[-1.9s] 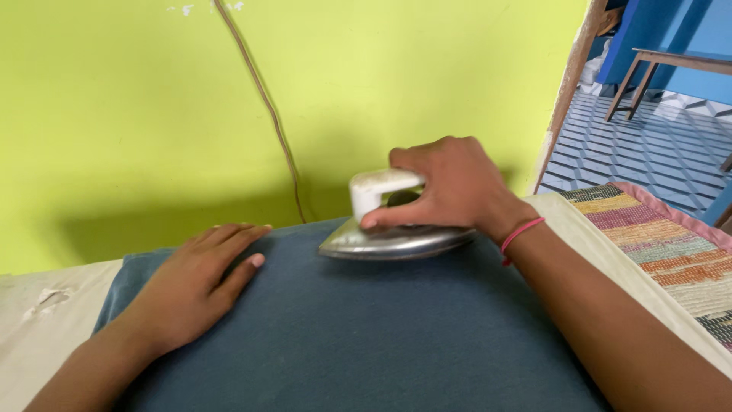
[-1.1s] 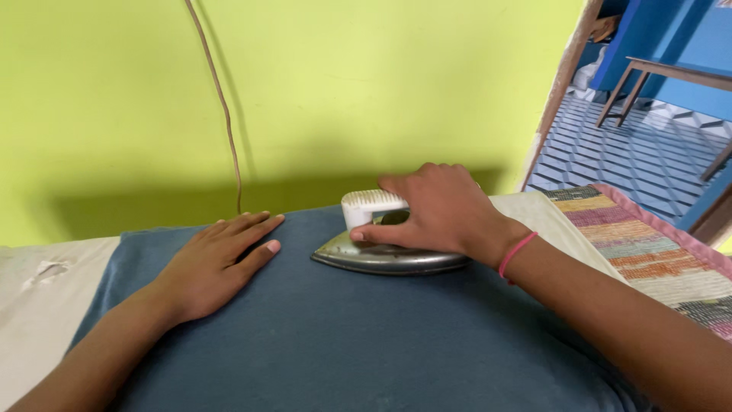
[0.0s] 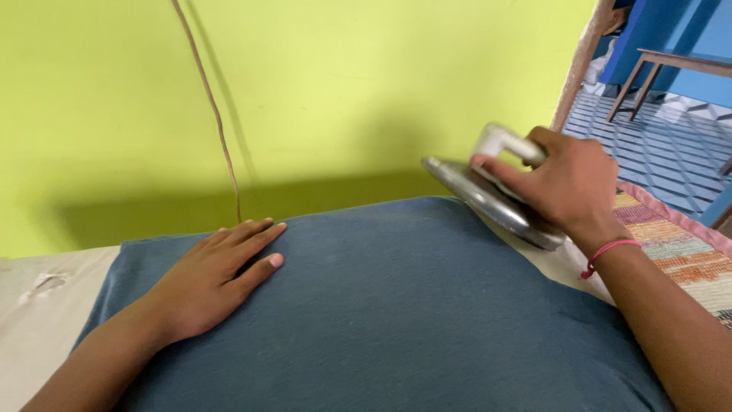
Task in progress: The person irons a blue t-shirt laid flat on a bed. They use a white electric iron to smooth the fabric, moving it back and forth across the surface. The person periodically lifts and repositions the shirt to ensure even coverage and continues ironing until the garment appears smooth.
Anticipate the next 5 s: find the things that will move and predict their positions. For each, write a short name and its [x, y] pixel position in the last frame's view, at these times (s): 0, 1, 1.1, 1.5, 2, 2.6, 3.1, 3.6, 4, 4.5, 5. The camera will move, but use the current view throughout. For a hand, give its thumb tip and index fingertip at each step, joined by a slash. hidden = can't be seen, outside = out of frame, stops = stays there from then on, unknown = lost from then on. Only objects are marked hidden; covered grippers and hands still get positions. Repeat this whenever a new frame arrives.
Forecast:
white electric iron: [503, 192] [621, 173] [617, 172] [592, 172] stops
dark blue t-shirt: [366, 318] [366, 318] [366, 318] [366, 318] [366, 318] [366, 318] [336, 369] [314, 369] [335, 341] [316, 349] [301, 326]
left hand: [273, 263]/[282, 225] [274, 250]/[272, 221] [275, 248]/[271, 220] [273, 248]/[270, 218] [333, 284]/[323, 236] [181, 347]/[156, 288] [111, 380]/[80, 359] [37, 312]/outside outside/[24, 395] [36, 306]/[16, 254] [99, 302]/[57, 315]
right hand: [485, 161]/[523, 157] [680, 140]/[650, 126] [680, 140]/[653, 137] [695, 154]/[675, 156] [355, 262]/[349, 220] [448, 274]/[439, 230] [507, 278]/[517, 275] [500, 215]/[500, 217] [553, 263]/[553, 267] [505, 195]/[502, 196] [452, 214]/[465, 199]

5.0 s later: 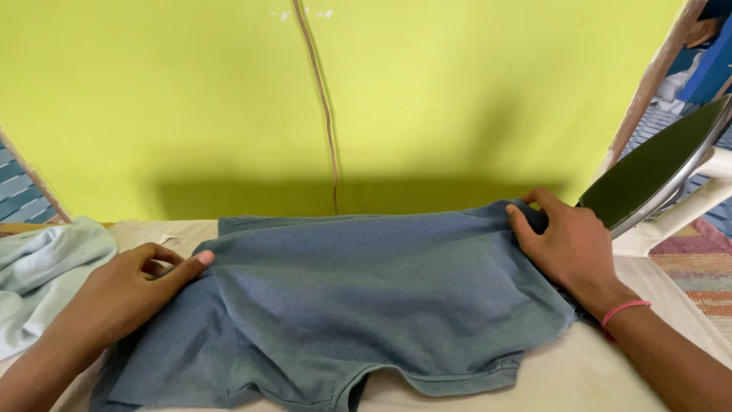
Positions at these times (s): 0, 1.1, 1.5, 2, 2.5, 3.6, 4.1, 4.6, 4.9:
dark blue t-shirt: [360, 300] [365, 302] [379, 304] [382, 298] [381, 300] [366, 288] [361, 292] [360, 294] [358, 288]
left hand: [201, 257]/[168, 264] [373, 359]/[350, 266] [298, 240]/[293, 211] [279, 234]/[261, 224] [276, 236]/[256, 216] [268, 239]/[254, 226] [270, 237]/[256, 227] [289, 242]/[279, 216] [378, 214]/[369, 181]
right hand: [511, 216]/[525, 203] [461, 296]/[437, 258] [498, 221]/[503, 201] [550, 226]/[548, 211] [555, 213]/[545, 202] [698, 255]/[695, 240] [629, 278]/[631, 277] [629, 258]/[660, 253] [618, 253]/[646, 253]

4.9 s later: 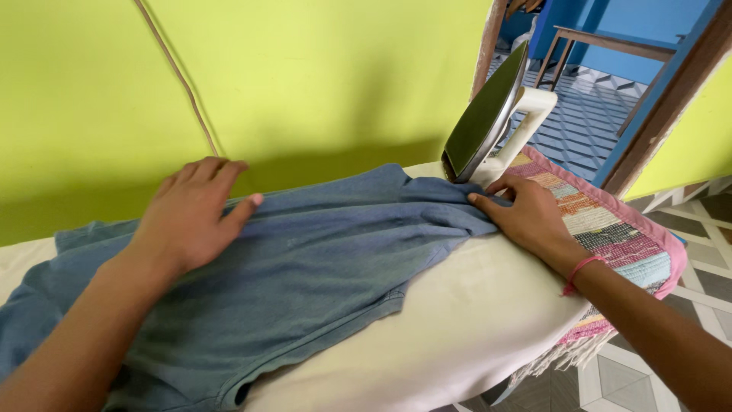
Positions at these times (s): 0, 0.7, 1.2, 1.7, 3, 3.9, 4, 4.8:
dark blue t-shirt: [246, 280] [247, 259] [262, 264] [250, 278] [239, 280] [281, 276] [268, 289] [275, 288]
left hand: [253, 201]/[239, 168] [404, 270]/[399, 203] [451, 282]/[447, 280] [344, 217]/[342, 194] [378, 234]/[371, 207] outside outside [28, 411]/outside
right hand: [472, 199]/[492, 195] [519, 184]/[522, 178] [488, 197]/[496, 191] [480, 202]/[485, 198] [456, 284]/[453, 266] [4, 380]/[8, 355] outside [37, 327]/[24, 310]

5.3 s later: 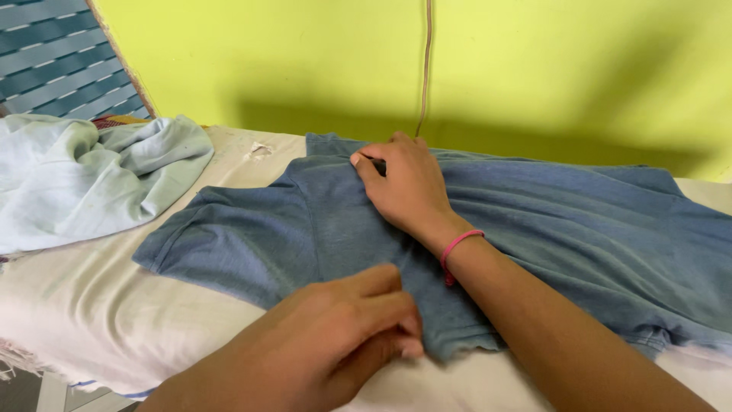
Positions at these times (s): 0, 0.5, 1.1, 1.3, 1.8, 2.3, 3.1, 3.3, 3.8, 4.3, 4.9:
white electric iron: outside outside outside outside outside outside outside outside outside outside [503, 188]
dark blue t-shirt: [503, 246] [508, 252] [444, 249] [442, 259] [445, 257] [448, 250] [452, 258] stops
left hand: [410, 355]/[405, 345] [398, 254]/[387, 246] [328, 134]/[314, 138] [326, 151]/[307, 160] [334, 155]/[324, 147] [353, 150]/[345, 154] [463, 186]/[465, 142] [457, 218]/[457, 175] [517, 324]/[551, 233] [451, 165]/[454, 127] [376, 157]/[375, 156]
right hand: [356, 161]/[358, 162] [363, 161]/[367, 157] [493, 161]/[495, 160] [533, 169]/[531, 168] [582, 179]/[590, 173] [626, 158]/[628, 154] [532, 240]/[511, 191] [543, 332]/[496, 271] outside outside [433, 194]/[490, 148]

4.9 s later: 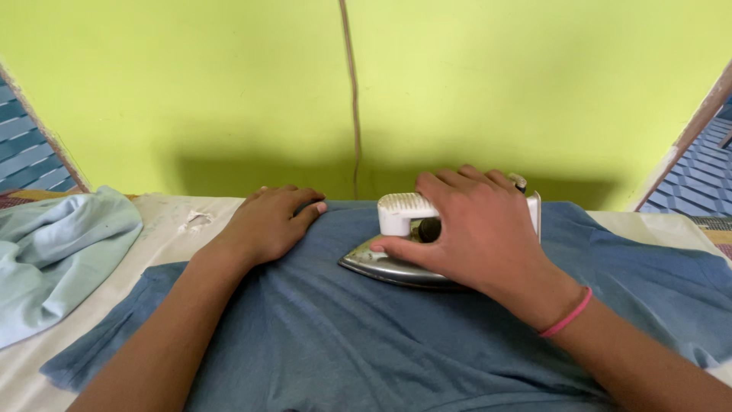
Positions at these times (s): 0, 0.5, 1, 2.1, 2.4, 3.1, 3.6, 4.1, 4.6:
white electric iron: [440, 243] [473, 222] [498, 226] [515, 225] [532, 216] [531, 213] [531, 213] [484, 226] [479, 226]
left hand: [319, 207]/[318, 203] [375, 197]/[379, 171] [381, 209]/[378, 201] [401, 217]/[390, 199] [399, 217]/[390, 199] [398, 217]/[389, 199] [392, 215]/[389, 200] [316, 185]/[309, 194] [275, 217]/[279, 216]
right hand: [376, 247]/[427, 196] [410, 212]/[470, 183] [445, 218]/[492, 191] [452, 214]/[505, 176] [470, 209]/[516, 170] [470, 209]/[515, 166] [473, 203]/[523, 170] [429, 223]/[475, 180] [432, 215]/[481, 177]

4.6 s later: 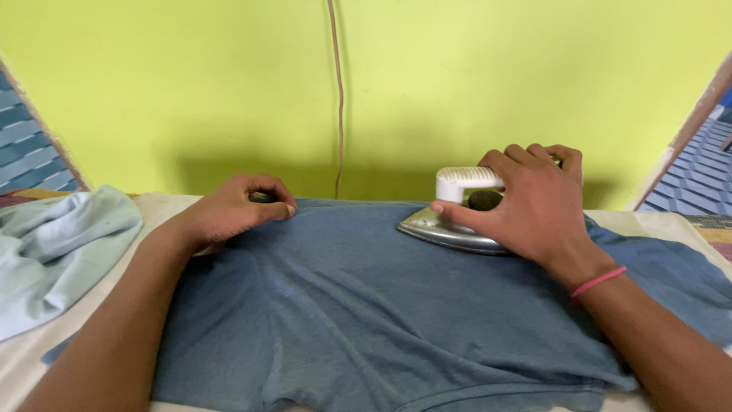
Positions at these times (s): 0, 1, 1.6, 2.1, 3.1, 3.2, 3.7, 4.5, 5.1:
white electric iron: [485, 217] [466, 230] [467, 232] [463, 231] [463, 229] [463, 225] [449, 236] [387, 231] [372, 218]
left hand: [288, 211]/[291, 210] [290, 202]/[285, 206] [303, 190]/[295, 172] [354, 254]/[327, 195] [331, 161]/[306, 164] [345, 175]/[321, 176] [332, 218]/[305, 202] [325, 209]/[307, 188] [284, 114]/[336, 145]
right hand: [440, 211]/[488, 174] [423, 232]/[465, 188] [422, 232]/[465, 188] [419, 231]/[465, 185] [414, 226]/[466, 182] [416, 225]/[467, 181] [403, 239]/[453, 191] [338, 227]/[396, 189] [321, 214]/[372, 178]

